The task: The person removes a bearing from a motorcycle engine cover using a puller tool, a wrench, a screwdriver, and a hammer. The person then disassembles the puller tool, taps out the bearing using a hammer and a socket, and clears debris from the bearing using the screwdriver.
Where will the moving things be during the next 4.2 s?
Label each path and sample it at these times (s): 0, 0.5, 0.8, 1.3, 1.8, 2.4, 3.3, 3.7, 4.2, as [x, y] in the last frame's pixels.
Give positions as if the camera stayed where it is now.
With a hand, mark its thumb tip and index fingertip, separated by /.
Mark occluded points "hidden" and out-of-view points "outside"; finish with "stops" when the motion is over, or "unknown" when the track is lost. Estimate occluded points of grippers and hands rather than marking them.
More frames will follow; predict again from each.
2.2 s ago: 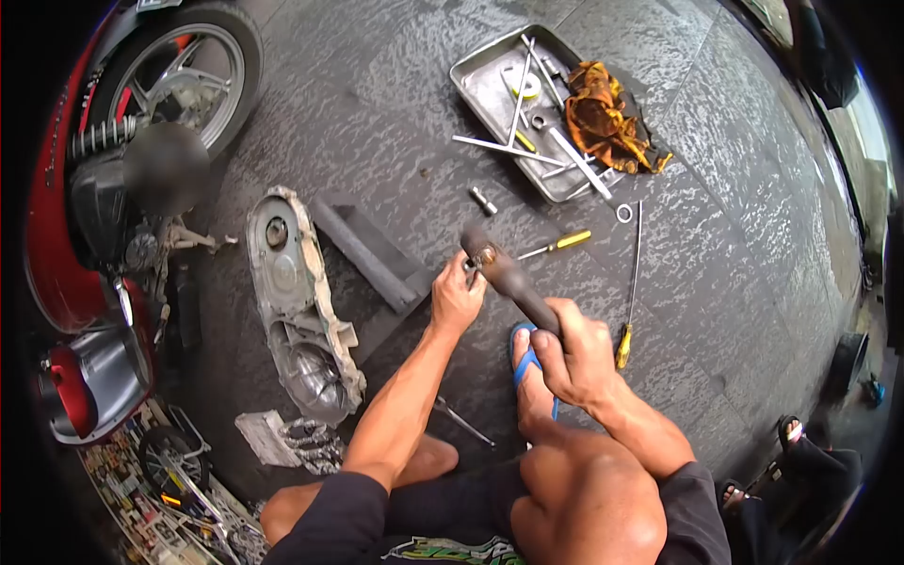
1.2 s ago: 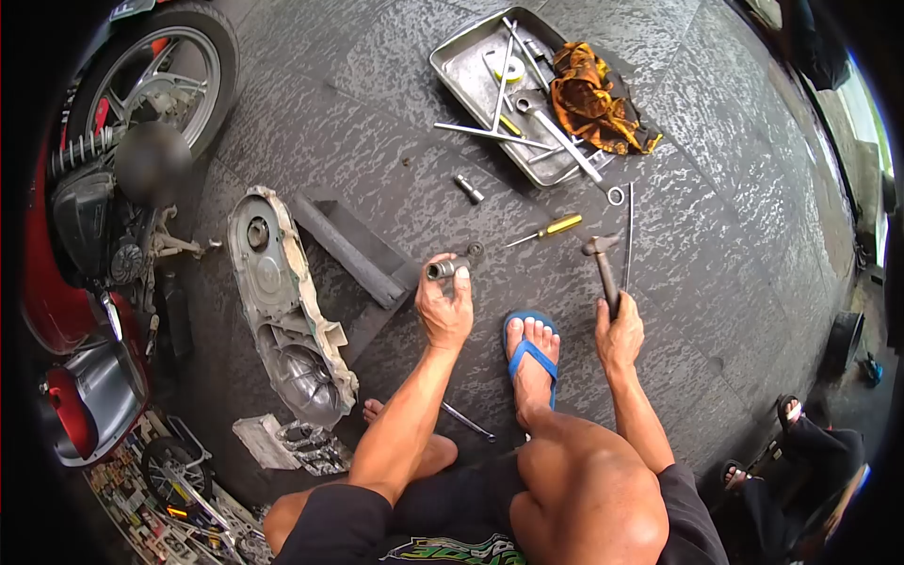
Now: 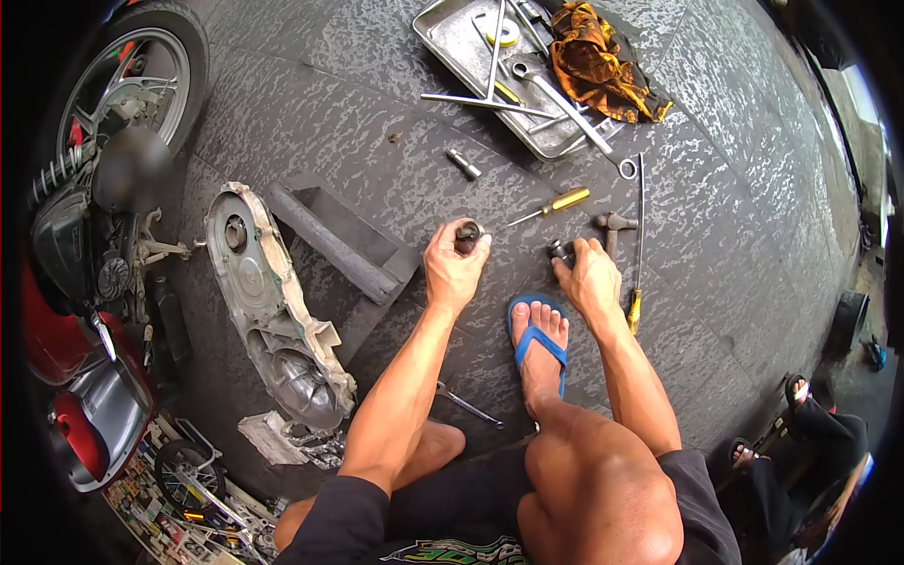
metal bearing puller collet: [468, 234] [491, 263] [489, 269] [490, 272] [497, 270] [525, 259] [579, 286] [612, 284] [565, 276]
silver combination wrench: [469, 407] [469, 407] [469, 407] [469, 407] [469, 407] [469, 407] [452, 288] [485, 231] [485, 231]
left hand: [487, 238]/[474, 224] [493, 273]/[501, 250] [486, 277]/[497, 256] [491, 290]/[498, 259] [490, 284]/[510, 260] [491, 363]/[489, 352] [452, 332]/[439, 318] [558, 265]/[575, 249] [548, 273]/[553, 244]
right hand: [561, 263]/[577, 253] [505, 286]/[509, 251] [504, 289]/[509, 265] [499, 296]/[513, 271] [499, 298]/[517, 276] [529, 269]/[536, 264] [584, 294]/[588, 282] [617, 292]/[624, 282] [556, 283]/[567, 260]

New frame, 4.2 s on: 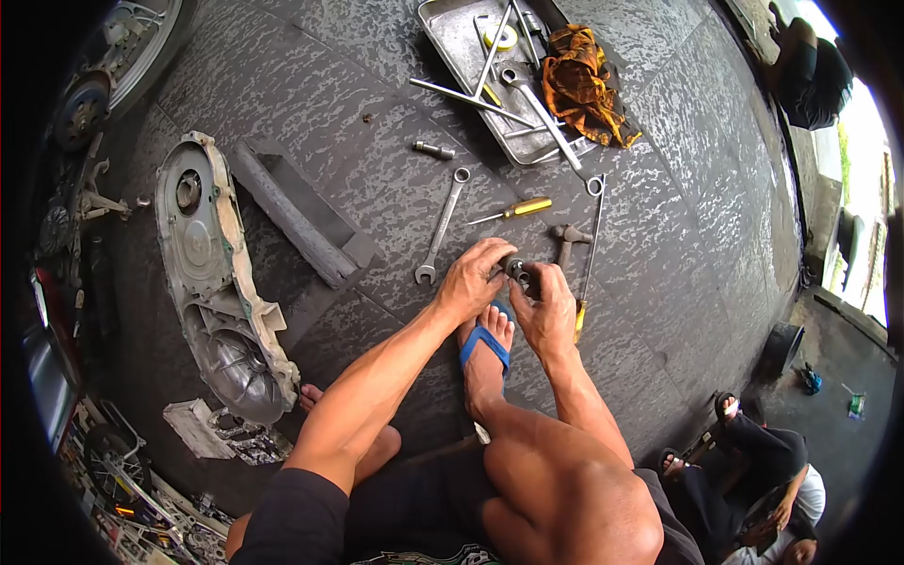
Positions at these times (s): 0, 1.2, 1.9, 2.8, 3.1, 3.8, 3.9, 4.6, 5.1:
metal bearing puller collet: [525, 278] [514, 264] [515, 293] [538, 244] stops
left hand: [504, 275]/[514, 247] [520, 283]/[518, 247] [535, 306]/[531, 297] [503, 333]/[498, 326] [412, 417]/[410, 407] [337, 439]/[332, 429] [335, 444]/[329, 432] [284, 550]/[269, 533] [307, 459]/[312, 454]
right hand: [515, 284]/[528, 264] [551, 285]/[577, 270] [515, 308]/[534, 284] [546, 282]/[561, 266] [553, 292]/[557, 287] [586, 262]/[585, 258] [575, 290]/[570, 290] [498, 339]/[498, 334] [509, 363]/[512, 348]

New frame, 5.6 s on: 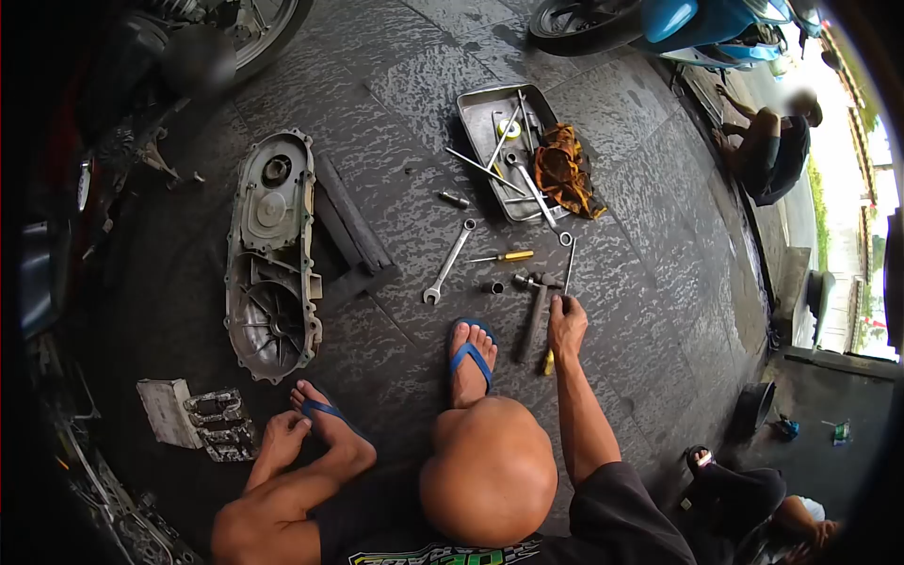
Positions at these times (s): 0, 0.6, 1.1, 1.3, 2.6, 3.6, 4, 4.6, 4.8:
short yellow-handled screwdriver: [504, 257] [504, 257] [496, 239] [469, 238] [264, 332] [285, 339] [282, 345] [280, 364] [278, 389]
left hand: [307, 422]/[306, 425] [309, 410]/[309, 413] [325, 401]/[323, 402] [331, 392]/[326, 394] [321, 382]/[323, 383] [329, 381]/[330, 380] [326, 381]/[326, 380] [309, 384]/[311, 384] [260, 398]/[270, 389]
right hand: [558, 295]/[559, 298] [515, 150]/[523, 152] [508, 257]/[512, 248] [465, 245]/[463, 229] [261, 332]/[262, 324] [277, 345]/[292, 338] [277, 355]/[288, 347] [286, 384]/[277, 361] [284, 413]/[277, 386]

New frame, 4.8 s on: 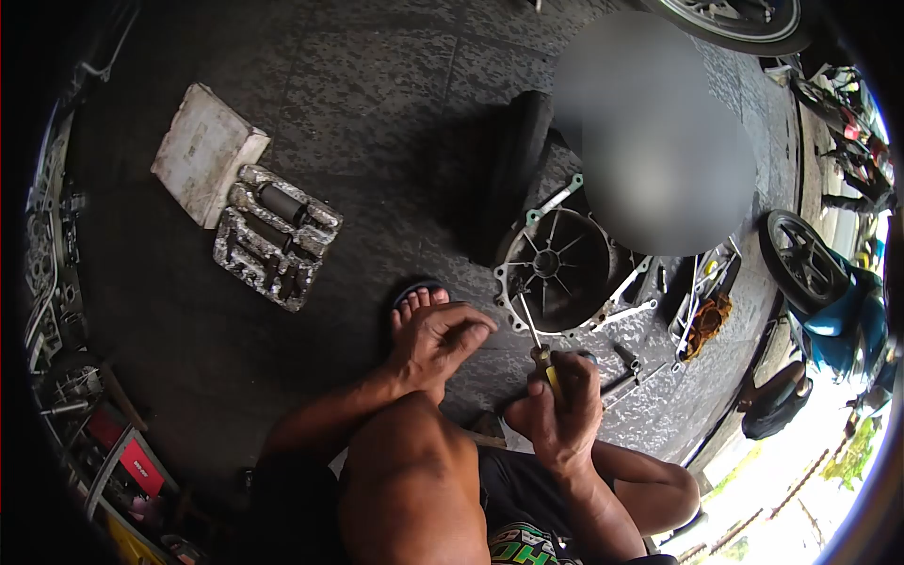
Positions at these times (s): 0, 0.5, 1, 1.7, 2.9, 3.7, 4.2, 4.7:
short yellow-handled screwdriver: [541, 353] [501, 366] [490, 369] [458, 360] [474, 387] [482, 388] [546, 394] [625, 448]
left hand: [487, 331]/[496, 324] [506, 348]/[513, 348] [504, 348]/[504, 343] [489, 341]/[471, 338] [513, 366]/[490, 364] [517, 372]/[497, 365] [532, 365]/[534, 376] [600, 381]/[598, 404]
right hand: [534, 386]/[558, 358] [524, 356]/[524, 314] [511, 342]/[504, 301] [586, 353]/[599, 306] [534, 365]/[540, 319] [534, 337]/[569, 290] [539, 416]/[605, 370] [612, 468]/[682, 445]

